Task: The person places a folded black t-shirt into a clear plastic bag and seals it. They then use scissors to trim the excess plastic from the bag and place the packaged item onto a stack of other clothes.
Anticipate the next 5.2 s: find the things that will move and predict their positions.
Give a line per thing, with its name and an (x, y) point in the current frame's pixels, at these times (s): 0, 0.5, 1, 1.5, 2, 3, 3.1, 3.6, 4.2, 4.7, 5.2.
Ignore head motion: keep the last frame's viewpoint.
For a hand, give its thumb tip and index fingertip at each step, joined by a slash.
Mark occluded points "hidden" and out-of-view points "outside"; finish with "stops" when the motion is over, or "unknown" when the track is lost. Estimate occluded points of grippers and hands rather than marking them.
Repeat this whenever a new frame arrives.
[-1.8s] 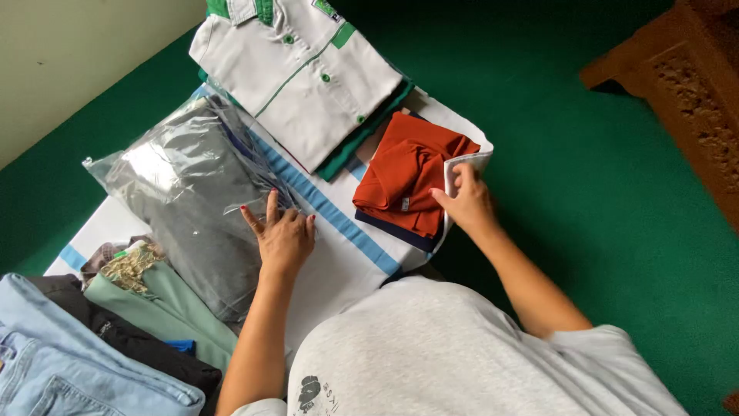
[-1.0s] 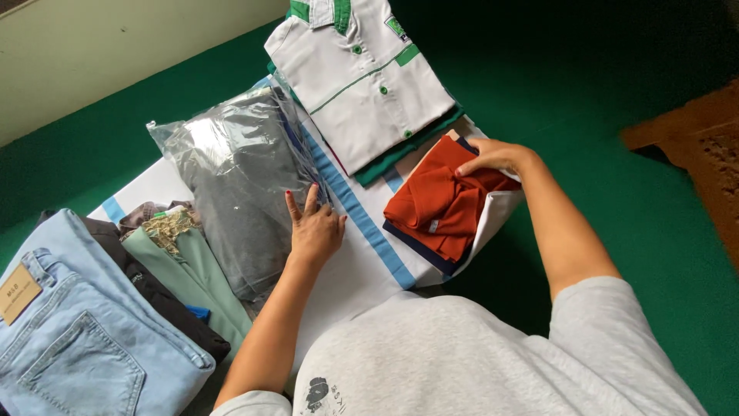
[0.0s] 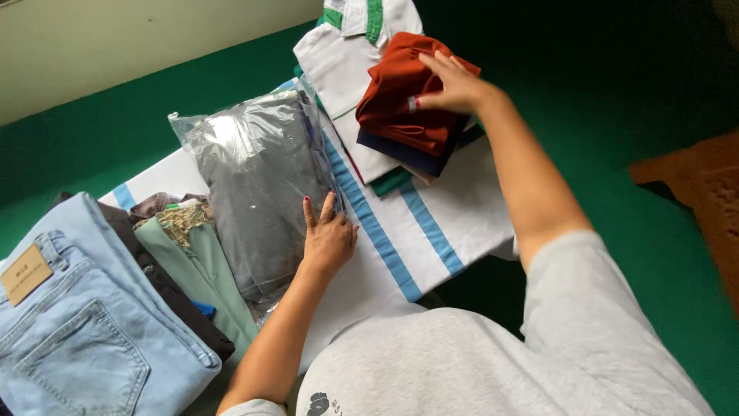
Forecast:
clear plastic bag of folded dark clothes: (261, 191) (257, 187) (259, 183) (265, 191) (273, 187) (278, 189) (279, 189) (284, 187) (285, 190) (288, 194) (289, 197)
folded rust-red and navy clothes bundle: (413, 102) (437, 104) stops
white cloth with blue stripes: (375, 272) (373, 268) (392, 277) stops
left hand: (357, 225)/(345, 227) (360, 229)/(350, 231) (359, 229)/(350, 229) (360, 231)/(350, 232) (367, 229)/(355, 233) (368, 233)/(360, 234) (368, 239)/(361, 235) (372, 243)/(362, 241) stops
right hand: (420, 106)/(423, 56) (514, 253)/(520, 260) (499, 215)/(496, 204) (528, 188)/(530, 183) (535, 191)/(532, 190) (520, 195)/(527, 187) (442, 212)/(439, 203) (365, 221)/(364, 218) (364, 229)/(364, 222) (361, 229)/(363, 221) (361, 230)/(367, 212)

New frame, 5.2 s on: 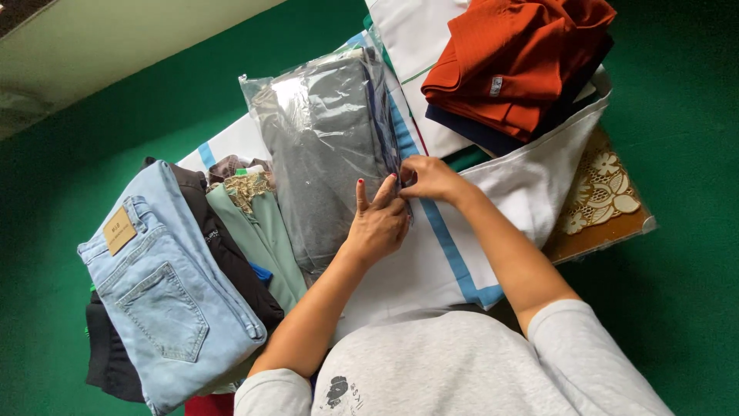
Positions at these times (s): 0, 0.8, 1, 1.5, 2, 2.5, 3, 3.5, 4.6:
clear plastic bag of folded dark clothes: (327, 155) (324, 156) (324, 157) (323, 157) (321, 151) (309, 183) (315, 171) (298, 180) (317, 231)
left hand: (407, 216)/(401, 207) (406, 215)/(400, 209) (406, 214)/(399, 208) (407, 213)/(399, 211) (324, 224)/(302, 202) (328, 259)/(312, 242) (379, 296)/(357, 272) (369, 288)/(361, 280) (350, 269)/(340, 267)
right hand: (397, 197)/(407, 179) (399, 189)/(401, 173) (399, 185)/(399, 171) (401, 176)/(402, 168) (411, 204)/(411, 177) (397, 194)/(394, 173) (376, 269)/(360, 271) (352, 284)/(359, 281) (372, 282)/(366, 285)

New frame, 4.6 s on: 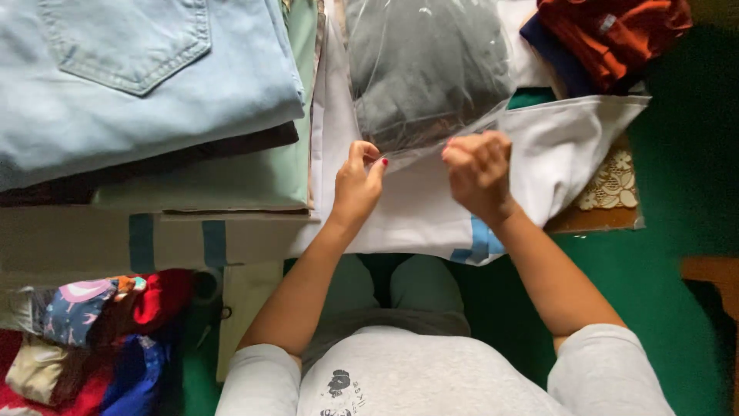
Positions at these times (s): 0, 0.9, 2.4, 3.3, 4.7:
clear plastic bag of folded dark clothes: (427, 60) (426, 46) (417, 32) (430, 39) (427, 43)
left hand: (386, 163)/(377, 156) (387, 167)/(380, 157) (385, 163)/(386, 170) (395, 161)/(395, 162) (388, 160)/(382, 159)
right hand: (449, 155)/(442, 154) (413, 164)/(399, 151) (392, 142)/(385, 146) (412, 155)/(407, 157) (444, 141)/(442, 143)

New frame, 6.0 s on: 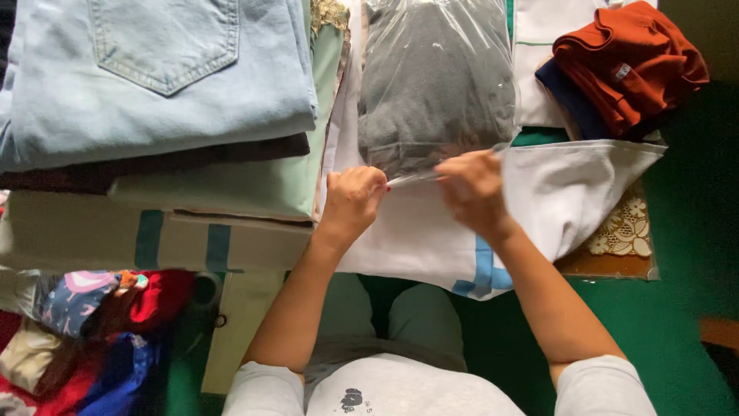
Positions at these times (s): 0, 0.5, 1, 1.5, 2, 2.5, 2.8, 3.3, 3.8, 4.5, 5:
clear plastic bag of folded dark clothes: (436, 83) (436, 75) (415, 76) (426, 71) (433, 69) (420, 81) (414, 82) (416, 86) (425, 81) stops
left hand: (386, 188)/(384, 186) (376, 191)/(362, 174) (365, 177)/(361, 178) (387, 181)/(382, 176) (396, 178)/(380, 168) (385, 199)/(364, 182) (389, 199)/(366, 183) (385, 201)/(377, 200) (397, 195)/(379, 181) (386, 172)/(383, 171) (397, 166)/(388, 158)
right hand: (441, 176)/(435, 172) (390, 175)/(395, 181) (364, 156)/(349, 159) (399, 180)/(396, 160) (397, 170)/(397, 160) (390, 185)/(386, 189) (383, 190)/(380, 195) (389, 198)/(367, 192) (401, 176)/(397, 176) (397, 171)/(392, 168) (391, 168)/(394, 168)

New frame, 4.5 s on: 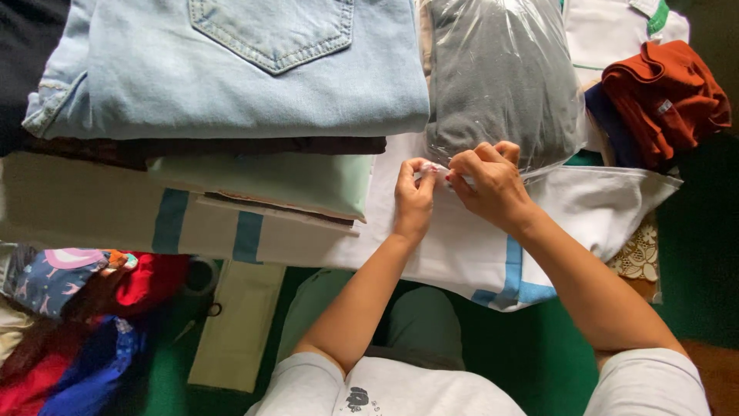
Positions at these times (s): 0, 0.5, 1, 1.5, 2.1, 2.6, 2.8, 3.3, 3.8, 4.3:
clear plastic bag of folded dark clothes: (502, 79) (500, 78) (510, 80) (512, 86) (510, 87) (493, 112) (471, 121) (486, 126) (488, 122) (477, 118)
left hand: (431, 169)/(428, 167) (443, 164)/(435, 154) (446, 163)/(433, 158) (444, 162)/(434, 157) (439, 155)/(433, 151) (435, 193)/(423, 167) (421, 202)/(412, 181) (440, 200)/(428, 180) (444, 198)/(432, 178) (433, 198)/(419, 176)
right hand: (453, 171)/(452, 167) (450, 167)/(454, 168) (456, 163)/(458, 163) (457, 157)/(454, 161) (458, 156)/(454, 154) (617, 194)/(627, 191) outside (604, 353)/(606, 336) (581, 340)/(581, 334) (590, 337)/(588, 333)

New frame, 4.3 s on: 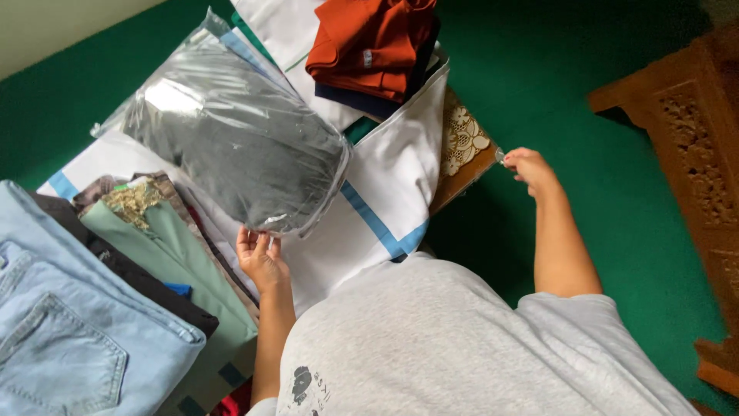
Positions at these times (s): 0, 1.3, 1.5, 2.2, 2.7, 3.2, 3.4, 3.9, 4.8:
clear plastic bag of folded dark clothes: (231, 136) (221, 162) (222, 160) (224, 156) (224, 156) (230, 155) (228, 153) (230, 152) (228, 163)
left hand: (268, 229)/(244, 224) (280, 222)/(254, 213) (283, 222)/(260, 212) (284, 220)/(263, 212) (278, 228)/(256, 218) (282, 224)/(261, 217) (285, 224)/(262, 218) (280, 227)/(261, 221) (269, 231)/(255, 228)
right hand: (507, 161)/(506, 157) (271, 238)/(274, 234) (272, 239)/(272, 230) (268, 234)/(265, 223) (274, 240)/(263, 220) (261, 228)/(257, 218) (268, 237)/(258, 219) (261, 228)/(255, 217) (307, 183)/(301, 178)

